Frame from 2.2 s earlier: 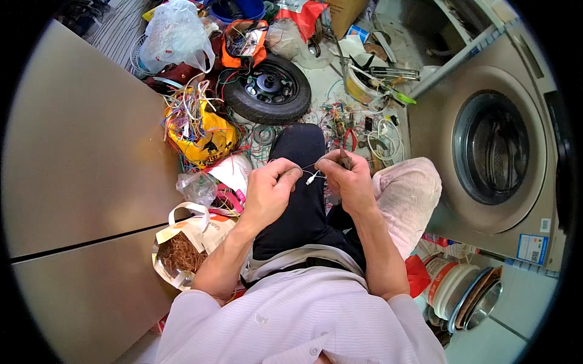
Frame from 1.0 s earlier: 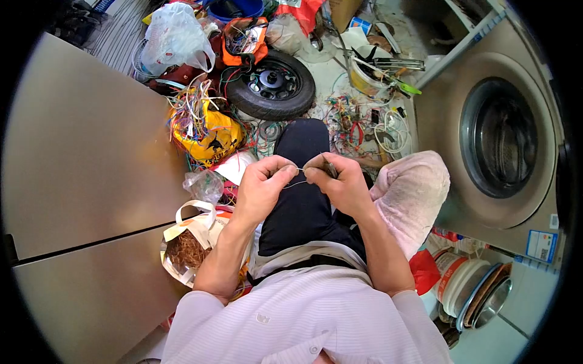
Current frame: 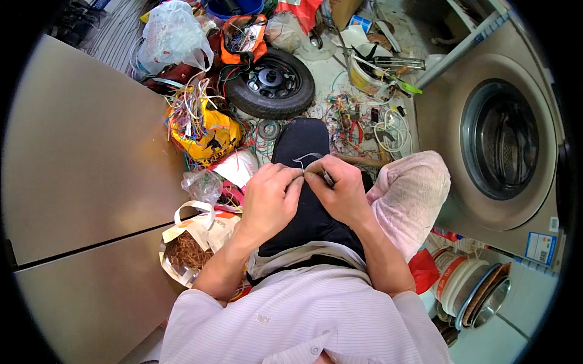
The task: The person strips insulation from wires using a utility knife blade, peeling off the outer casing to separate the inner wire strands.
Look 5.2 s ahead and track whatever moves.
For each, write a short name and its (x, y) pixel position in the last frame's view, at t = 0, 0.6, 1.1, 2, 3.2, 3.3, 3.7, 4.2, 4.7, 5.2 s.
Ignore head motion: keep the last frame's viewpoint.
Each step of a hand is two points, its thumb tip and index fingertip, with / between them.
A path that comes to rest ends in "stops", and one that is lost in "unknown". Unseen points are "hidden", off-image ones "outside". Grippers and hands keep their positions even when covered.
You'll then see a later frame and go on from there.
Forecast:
metal utility knife: (328, 177) (323, 192) (330, 185) (342, 178) (348, 175) (349, 175) (351, 174) (344, 171) (401, 144) (350, 162)
thin white wire with connector: (305, 161) (303, 180) (299, 176) (308, 178) (299, 179) (301, 181) (294, 178) (311, 173) (348, 144) (310, 149)
left hand: (299, 178)/(298, 172) (296, 193)/(295, 189) (289, 180)/(289, 182) (302, 187)/(313, 166) (270, 176)/(272, 175) (271, 183)/(274, 183) (244, 165)/(246, 171) (282, 170)/(272, 139) (302, 167)/(306, 176) (262, 96)/(265, 106)
right hand: (311, 174)/(313, 171) (310, 194)/(311, 188) (312, 186)/(313, 182) (319, 181)/(319, 179) (330, 178)/(330, 176) (330, 177)/(330, 174) (341, 174)/(344, 169) (330, 176)/(329, 172) (381, 135)/(377, 131) (331, 165)/(329, 148)

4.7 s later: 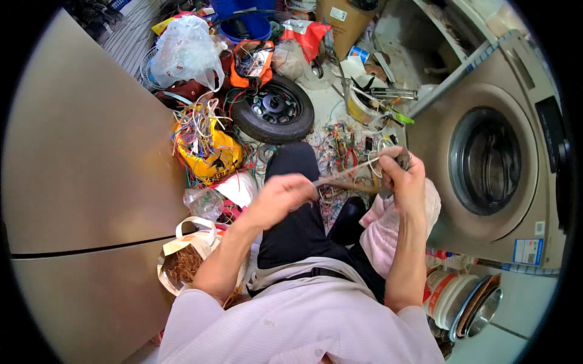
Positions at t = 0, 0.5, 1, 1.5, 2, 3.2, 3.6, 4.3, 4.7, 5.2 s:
metal utility knife: (397, 168) (353, 185) (373, 189) (358, 170) (383, 153) hidden (442, 146) (423, 129) (421, 128) (425, 131)
thin white wire with connector: (353, 168) (320, 172) (340, 191) (348, 156) hidden hidden hidden hidden hidden hidden
left hand: (314, 188)/(316, 196) (281, 122)/(284, 132) (310, 133)/(317, 152) (338, 143)/(346, 150) (321, 33)/(320, 41) (293, 132)/(292, 130) (321, 145)/(321, 146) (346, 173)/(346, 173) (348, 166)/(348, 170) (348, 171)/(347, 171)
right hand: (381, 161)/(378, 158) (337, 187)/(334, 172) (355, 192)/(347, 177) (347, 167)/(348, 158) (372, 147)/(370, 144) (424, 217)/(433, 206) (431, 142)/(432, 139) (416, 124)/(416, 123) (414, 122)/(415, 122) (420, 124)/(420, 123)

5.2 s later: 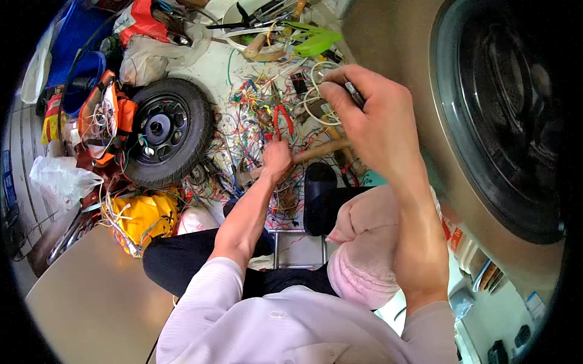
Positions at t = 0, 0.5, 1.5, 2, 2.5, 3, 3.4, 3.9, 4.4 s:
metal utility knife: (354, 95) (346, 100) (268, 259) (255, 301) (267, 309) (251, 253) (264, 244) (291, 225) (261, 279)
white cable sheath with red end: (273, 136) (274, 150) (218, 328) outside outside (234, 326) (252, 343) hidden hidden
left hand: (284, 147)/(283, 144) (273, 156)/(271, 157) (250, 274)/(254, 259) (173, 299)/(180, 288) (229, 310)/(234, 303) (221, 284)/(232, 285) (217, 362)/(224, 363) (164, 330)/(173, 332) (234, 287)/(238, 272)
right hand: (331, 87)/(334, 78) (324, 98)/(330, 94) (238, 265)/(242, 252) (237, 304)/(239, 297) (234, 312)/(230, 296) (228, 253)/(234, 256) (343, 127)/(341, 138) (253, 221)/(258, 220) (228, 275)/(233, 272)

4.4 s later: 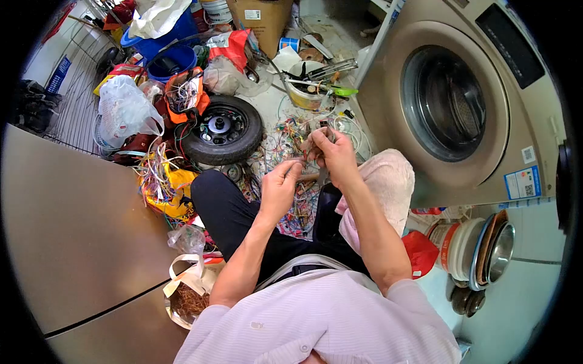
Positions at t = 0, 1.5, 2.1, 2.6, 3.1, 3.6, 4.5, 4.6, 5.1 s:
metal utility knife: (329, 138) (351, 143) (331, 153) (366, 140) (381, 154) (358, 178) (360, 175) stops
dark brown wire: (305, 158) hidden (314, 174) (337, 167) (347, 156) (354, 156) (356, 159) (356, 161) (319, 202)
left hand: (299, 166)/(301, 163) (293, 185)/(297, 181) (311, 188)/(310, 183) (321, 182)/(321, 183) (333, 179)/(334, 189) (342, 172)/(338, 177) (336, 189)/(334, 191) (330, 195)/(328, 197) (315, 220)/(316, 226)
right hand: (313, 131)/(311, 140) (360, 98)/(354, 102) (334, 121)/(327, 126) (377, 104)/(371, 107) (378, 160)/(374, 156) (358, 185)/(355, 169) (361, 183)/(359, 168) stops

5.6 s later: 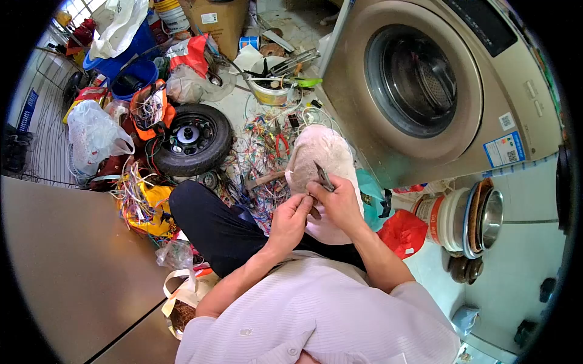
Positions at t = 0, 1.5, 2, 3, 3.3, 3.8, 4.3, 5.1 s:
metal utility knife: (324, 179) (353, 143) (337, 176) (337, 175) (339, 175) (343, 173) (354, 174) (338, 179)
dark brown wire: (309, 195) (327, 160) (337, 162) (336, 162) (330, 170) (304, 190) (332, 170) (317, 184)
left hand: (312, 201)/(315, 208) (321, 172)/(321, 178) (321, 178)/(318, 178) (316, 186)/(312, 185) (313, 195)/(313, 196) (295, 205)/(298, 210) (318, 181)/(318, 189) (316, 183)/(319, 189)
right hand: (311, 186)/(311, 187) (353, 155)/(354, 139) (339, 187)/(338, 169) (338, 185)/(338, 170) (339, 186)/(340, 171) (344, 182)/(345, 168) (343, 176)/(343, 174) (324, 184)/(324, 183)

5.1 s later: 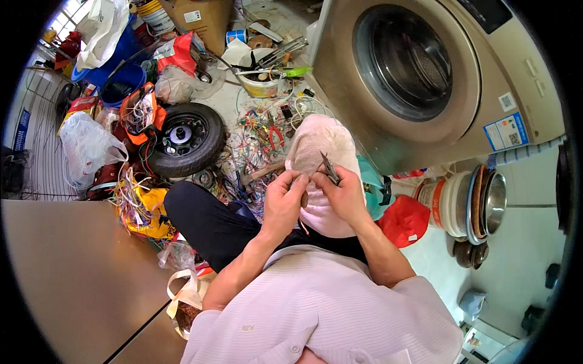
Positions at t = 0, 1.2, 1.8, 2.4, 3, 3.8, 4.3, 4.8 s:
metal utility knife: (330, 170) (308, 173) (277, 176) (223, 219) (220, 238) (236, 237) (244, 224) (244, 227)
blue wire: hidden hidden (226, 250) (211, 316) (240, 336) (222, 282) (206, 286) (206, 283)
dark brown wire: (308, 177) (285, 176) (257, 194) (226, 261) (229, 277) (242, 276) (251, 266) (252, 263)
bare copper strands: hidden hidden (173, 217) (177, 319) hidden hidden hidden hidden
left hand: (306, 177)/(310, 183) (281, 183)/(284, 182) (189, 224)/(202, 225) (174, 316)/(178, 313) (192, 347)/(208, 330) (233, 269)/(233, 262) (235, 254)/(236, 255) (234, 254)/(235, 253)
right hand: (315, 176)/(316, 176) (292, 181)/(289, 179) (261, 194)/(259, 194) (216, 233)/(216, 233) (218, 251)/(221, 253) (229, 253)/(229, 252) (237, 241)/(238, 240) (238, 243)/(239, 241)

